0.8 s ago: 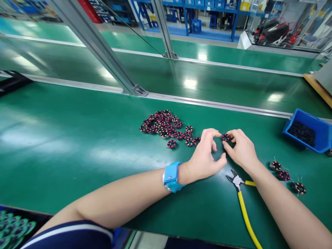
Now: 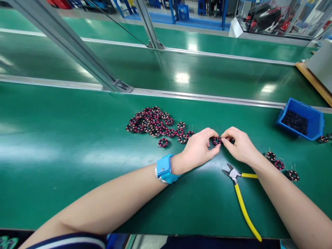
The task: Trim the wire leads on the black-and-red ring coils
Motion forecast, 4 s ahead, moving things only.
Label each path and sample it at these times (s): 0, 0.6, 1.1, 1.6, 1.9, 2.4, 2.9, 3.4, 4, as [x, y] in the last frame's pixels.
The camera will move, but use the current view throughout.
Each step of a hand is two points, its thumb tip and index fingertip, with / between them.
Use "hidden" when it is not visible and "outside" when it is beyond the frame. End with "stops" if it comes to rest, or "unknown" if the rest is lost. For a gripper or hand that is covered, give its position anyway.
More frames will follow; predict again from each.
black-and-red ring coil: [216, 141] [216, 141] [216, 142] [219, 140] [218, 142] [217, 143] [173, 114] stops
left hand: [218, 145]/[219, 140] [217, 145]/[220, 141] [218, 145]/[220, 141] [223, 149]/[215, 135] [220, 141]/[211, 146] [214, 133]/[201, 144] [232, 177]/[232, 164] [228, 166]/[217, 142] [218, 142]/[203, 120]
right hand: [224, 139]/[221, 142] [223, 140]/[219, 143] [223, 142]/[218, 146] [223, 148]/[219, 136] [216, 146]/[221, 147] [214, 147]/[223, 148] [229, 149]/[227, 147] [229, 147]/[227, 146] [229, 146]/[227, 145]

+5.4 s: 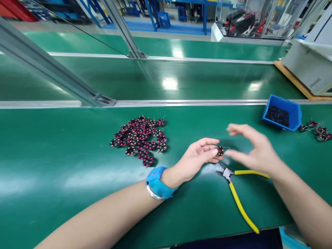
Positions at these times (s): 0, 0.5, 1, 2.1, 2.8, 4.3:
black ring coil with wire leads: [219, 151] [217, 148] [218, 153] [218, 160] [219, 157] [221, 163]
left hand: [220, 151]/[220, 143] [217, 146]/[220, 145] [219, 152]/[221, 150] [220, 154]/[224, 155] [219, 153]/[219, 153] [222, 159]/[223, 158]
right hand: [232, 146]/[231, 126] [276, 115]/[276, 118] [239, 133]/[238, 132] [224, 149]/[224, 146] [224, 152]/[222, 151] [227, 157]/[224, 162]

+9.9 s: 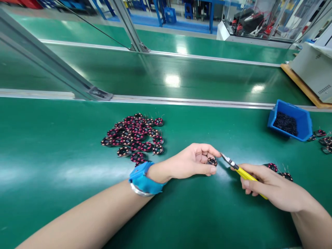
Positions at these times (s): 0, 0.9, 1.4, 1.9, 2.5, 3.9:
black ring coil with wire leads: [212, 162] [212, 162] [212, 167] [212, 169] [212, 168] [213, 171]
left hand: [218, 174]/[221, 159] [219, 175]/[222, 159] [217, 179]/[217, 166] [218, 180]/[220, 167] [218, 178]/[221, 167] [218, 185]/[222, 169]
right hand: [241, 182]/[242, 188] [241, 181]/[237, 186] [246, 183]/[242, 186] [246, 186]/[243, 191] [246, 186]/[247, 192] [244, 183]/[238, 185]

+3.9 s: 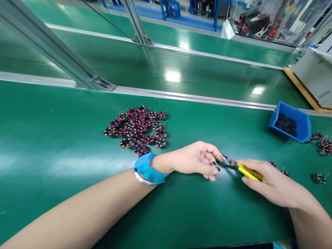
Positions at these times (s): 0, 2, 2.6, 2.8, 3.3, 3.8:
yellow-handled wire cutters: [240, 167] hidden hidden hidden [228, 187] [228, 187]
bunch of black-and-red ring coils: [137, 129] [137, 129] [148, 151] [144, 153] [144, 145] [152, 142]
left hand: [220, 179]/[224, 165] [148, 181]/[117, 123] [150, 176]/[145, 134] [151, 172]/[147, 135] [154, 154]/[154, 132] unknown

